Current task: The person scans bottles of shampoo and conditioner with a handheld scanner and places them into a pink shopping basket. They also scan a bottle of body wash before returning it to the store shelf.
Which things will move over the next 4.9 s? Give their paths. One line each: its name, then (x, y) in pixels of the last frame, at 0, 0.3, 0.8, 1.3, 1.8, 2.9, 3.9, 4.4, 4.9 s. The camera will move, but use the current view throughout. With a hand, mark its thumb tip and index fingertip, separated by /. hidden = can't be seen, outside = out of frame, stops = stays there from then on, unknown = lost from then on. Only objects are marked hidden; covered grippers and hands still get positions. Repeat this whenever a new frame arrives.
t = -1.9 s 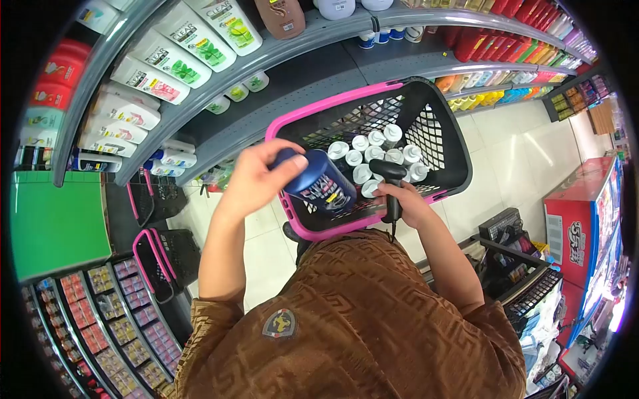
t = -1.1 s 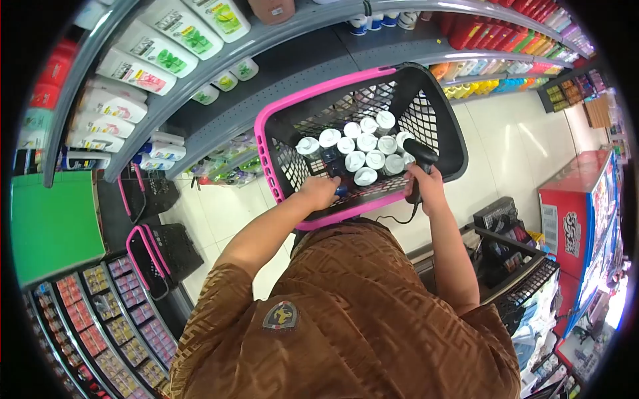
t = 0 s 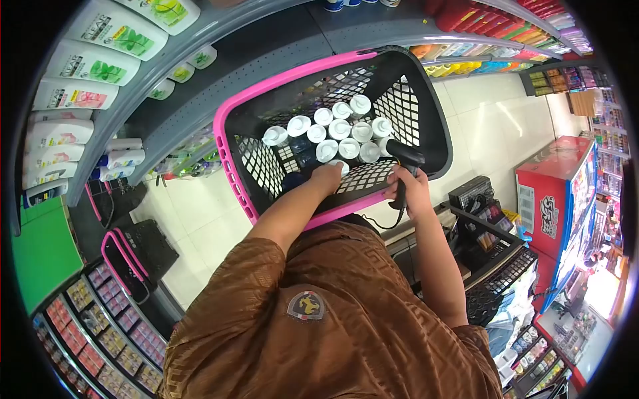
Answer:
black handheld barcode scanner: (404, 161) (404, 160) (405, 159) (405, 159) (404, 159) (340, 172) (183, 256) (148, 283) (166, 242)
white pump bottle: (339, 169) (326, 178) (320, 173) stops
white CLEAR pump bottle with pink label: (326, 151) (326, 151) (326, 151) (329, 149) (308, 150) (274, 231) (133, 230) (138, 216) (148, 210)
left hand: (337, 178)/(338, 168) (320, 185)/(323, 172) (312, 156)/(309, 151) (336, 161)/(326, 145) (302, 145)/(298, 130) (185, 212)/(204, 173) (106, 240)/(140, 190) (111, 202)/(152, 193) (132, 202)/(157, 194)
right hand: (397, 168)/(395, 170) (396, 168)/(395, 173) (395, 168)/(395, 173) (395, 166)/(395, 172) (396, 166)/(396, 170) (367, 179)/(310, 190) (186, 291)/(185, 252) (153, 310)/(153, 279) (164, 265)/(175, 246)

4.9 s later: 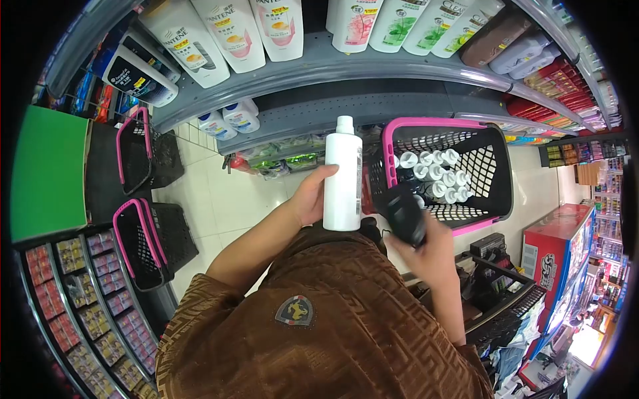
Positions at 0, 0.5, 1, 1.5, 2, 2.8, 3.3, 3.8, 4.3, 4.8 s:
black handheld barcode scanner: (403, 215) (448, 205) stops
white CLEAR pump bottle with pink label: (342, 180) (306, 117) (286, 96) (271, 108) stops
left hand: (333, 162)/(361, 168) (320, 114)/(308, 108) (308, 101)/(269, 96) (282, 112)/(261, 92) (293, 87)/(283, 70) (271, 90)/(260, 73) stops
right hand: (388, 239)/(411, 222) (441, 220)/(455, 206) stops

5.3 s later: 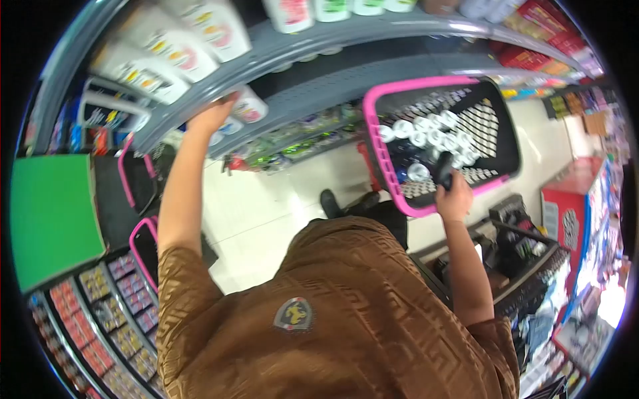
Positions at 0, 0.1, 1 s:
black handheld barcode scanner: (443, 170) (445, 169) (495, 163)
left hand: (237, 95)/(221, 83) (245, 100)/(226, 95) (420, 137)/(417, 128)
right hand: (443, 186)/(452, 170) (442, 187)/(452, 172) (492, 173)/(488, 170)

